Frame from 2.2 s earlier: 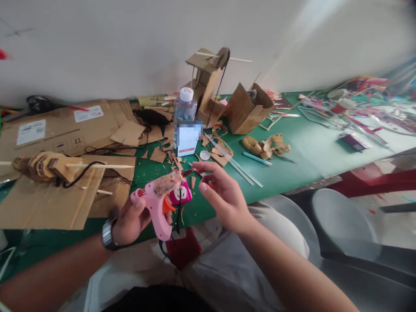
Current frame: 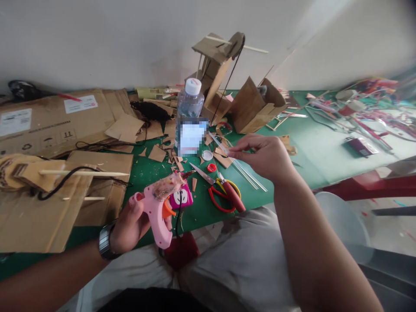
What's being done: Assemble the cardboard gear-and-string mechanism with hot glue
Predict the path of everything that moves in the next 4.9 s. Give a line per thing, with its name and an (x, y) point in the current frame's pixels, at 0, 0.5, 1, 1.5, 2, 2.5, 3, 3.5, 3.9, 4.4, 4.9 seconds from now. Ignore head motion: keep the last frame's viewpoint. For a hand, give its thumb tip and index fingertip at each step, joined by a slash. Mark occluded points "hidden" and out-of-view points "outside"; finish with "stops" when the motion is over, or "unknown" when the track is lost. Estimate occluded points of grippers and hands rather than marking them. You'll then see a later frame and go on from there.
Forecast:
left hand: (139, 199)/(167, 189) (141, 198)/(166, 192) (141, 199)/(165, 199) (142, 199)/(165, 195) (141, 197)/(168, 195) (141, 197)/(169, 201) (141, 197)/(168, 202) (141, 197)/(169, 197) (138, 198)/(163, 194) stops
right hand: (224, 151)/(229, 152) (228, 151)/(231, 148) (230, 147)/(232, 144) (236, 137)/(237, 145) (244, 137)/(250, 140) (257, 137)/(264, 139) (263, 124)/(255, 131) (269, 130)/(269, 134) (303, 110)/(299, 112) (317, 113)/(310, 124) (234, 143)/(236, 143)

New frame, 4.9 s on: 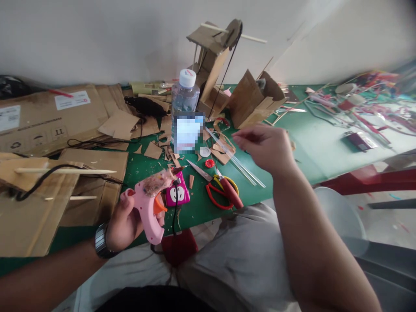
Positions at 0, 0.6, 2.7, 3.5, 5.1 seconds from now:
right hand: (232, 138)/(234, 138) (216, 166)/(215, 166) (222, 152)/(229, 151) (218, 159)/(218, 150) (222, 153)/(226, 160)

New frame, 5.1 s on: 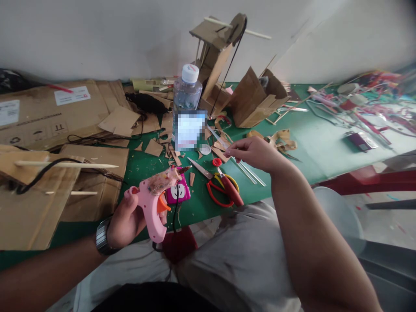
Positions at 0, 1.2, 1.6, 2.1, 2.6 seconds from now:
left hand: (134, 193)/(160, 189) (134, 192)/(160, 194) (135, 193)/(161, 195) (135, 192)/(161, 194) (133, 189)/(162, 198)
right hand: (224, 151)/(227, 158) (220, 158)/(224, 164) (221, 157)/(222, 161) (211, 155)/(208, 158) (192, 180)/(189, 183)

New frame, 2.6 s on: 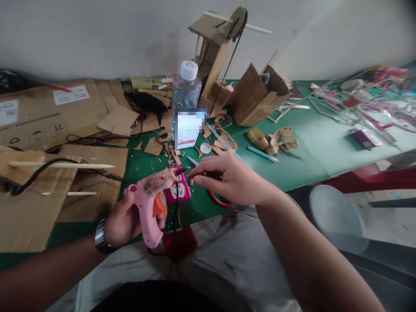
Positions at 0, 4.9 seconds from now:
right hand: (191, 180)/(188, 182) (201, 166)/(201, 163)

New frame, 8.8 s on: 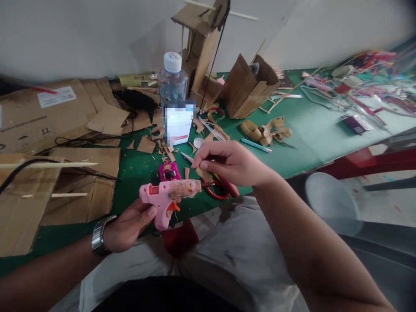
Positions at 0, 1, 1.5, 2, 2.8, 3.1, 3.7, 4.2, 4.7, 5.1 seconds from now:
pink hot glue gun: hidden (166, 192) (165, 192) (166, 191) (162, 188) (162, 190) (162, 193) (165, 208) (175, 227) (175, 226)
small cardboard scrap: (205, 175) (210, 184) (213, 187) (216, 188) (225, 174) (225, 172) (224, 175) (234, 180) (239, 188) (231, 192)
right hand: (198, 165)/(195, 169) (202, 176)/(200, 184) (204, 180)/(202, 188) (207, 180)/(204, 191) (217, 161)/(213, 167) (218, 158)/(212, 160) (215, 160)/(211, 163) (229, 164)/(225, 162) (233, 180)/(234, 170) (223, 183)/(226, 177)

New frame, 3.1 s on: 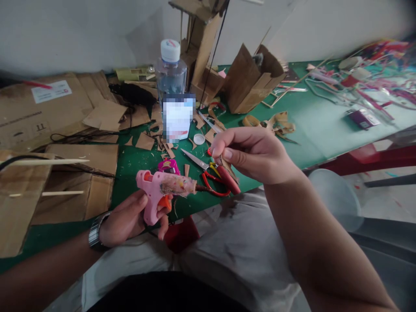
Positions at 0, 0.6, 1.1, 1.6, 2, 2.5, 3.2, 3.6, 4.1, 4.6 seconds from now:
pink hot glue gun: (161, 188) (161, 191) (164, 206) (174, 226) (174, 225) (173, 219) (179, 221) (182, 224) (180, 226) (177, 220)
small cardboard scrap: (227, 169) (225, 172) (236, 177) (242, 185) (232, 190) (207, 166) (192, 178) (197, 176) (199, 171) (216, 136)
left hand: (149, 192)/(162, 206) (146, 195)/(160, 212) (157, 220)/(177, 218) (163, 224)/(178, 216) (159, 231)/(172, 211) (164, 231)/(171, 204) (166, 229)/(173, 212) (165, 231)/(182, 215) (163, 232)/(179, 209) (162, 230)/(173, 218)
right hand: (219, 154)/(212, 156) (215, 156)/(211, 160) (230, 160)/(226, 158) (235, 177)/(236, 166) (224, 181)/(228, 174) (210, 167)/(202, 169) (203, 187)/(194, 193) (203, 183)/(196, 195) (206, 175)/(201, 187) (226, 145)/(230, 146)

